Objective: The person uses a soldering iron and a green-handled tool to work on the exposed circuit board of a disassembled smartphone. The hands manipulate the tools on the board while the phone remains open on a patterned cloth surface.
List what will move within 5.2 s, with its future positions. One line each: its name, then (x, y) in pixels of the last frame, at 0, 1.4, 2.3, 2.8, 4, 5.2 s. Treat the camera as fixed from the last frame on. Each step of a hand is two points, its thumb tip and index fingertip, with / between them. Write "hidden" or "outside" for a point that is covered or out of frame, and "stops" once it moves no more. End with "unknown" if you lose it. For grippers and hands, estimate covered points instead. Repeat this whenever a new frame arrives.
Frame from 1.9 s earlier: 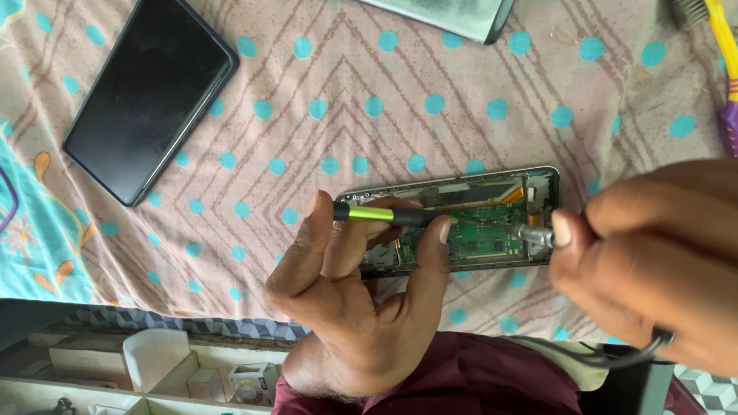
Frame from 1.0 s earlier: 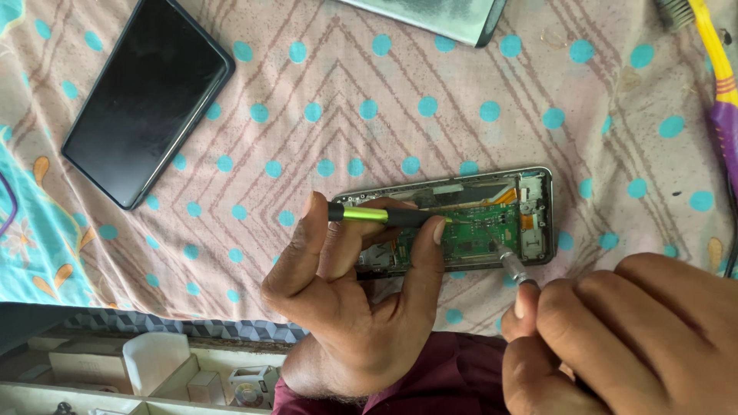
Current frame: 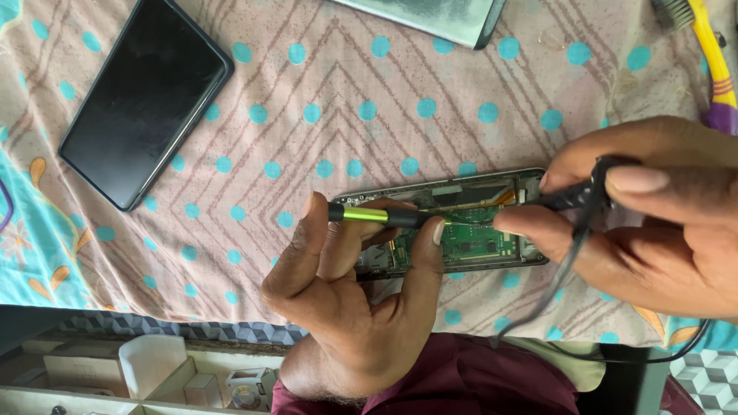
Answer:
green and black handled screwdriver: (382, 216) (402, 217) (382, 209) (447, 251) hidden (394, 225)
corded soldering iron: (553, 202) (633, 235) (560, 230) (637, 249) outside (560, 229)
left hand: (440, 228)/(303, 210) (455, 234)/(323, 212) (439, 225)/(306, 199) (563, 263)/(439, 183) (614, 262)/(546, 205) (439, 240)/(319, 228)
right hand: (536, 229)/(565, 186) (618, 235)/(622, 210) (564, 249)/(563, 221) (642, 265)/(643, 242) (662, 236)/(668, 214) (565, 248)/(562, 220)

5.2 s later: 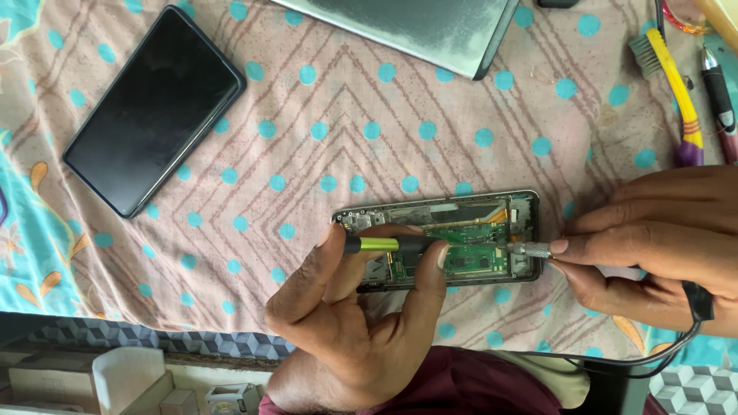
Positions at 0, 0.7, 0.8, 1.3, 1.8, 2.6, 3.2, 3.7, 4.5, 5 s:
right hand: (552, 268)/(550, 243) (561, 264)/(564, 247) (557, 263)/(560, 246) (555, 268)/(554, 247) (562, 271)/(564, 248) (566, 269)/(561, 246) (557, 273)/(550, 250) (559, 267)/(559, 252) (558, 269)/(555, 253) (562, 255)/(561, 223)

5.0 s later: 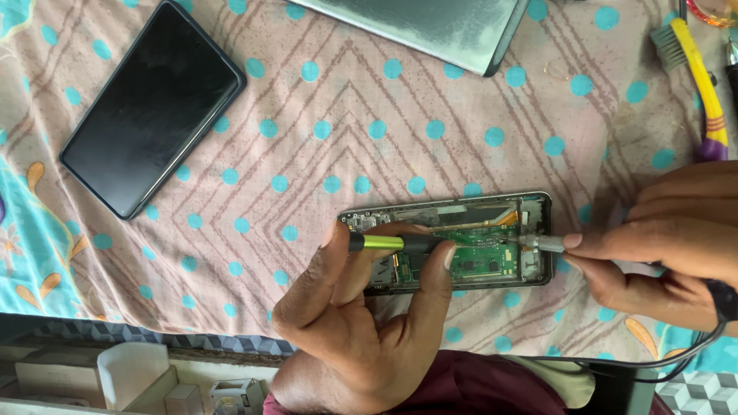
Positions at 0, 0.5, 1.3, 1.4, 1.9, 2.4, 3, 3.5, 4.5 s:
left hand: (447, 255)/(324, 244) (447, 254)/(319, 237) (446, 254)/(331, 252) (445, 251)/(326, 240) (444, 258)/(355, 245) (445, 254)/(332, 240) (446, 252)/(316, 240) stops
right hand: (571, 258)/(572, 226) (571, 274)/(566, 239) (569, 265)/(567, 242) (568, 269)/(567, 242) (569, 270)/(567, 250) (572, 268)/(577, 255) (571, 268)/(571, 246) (577, 272)/(570, 247) (570, 267)/(569, 243)

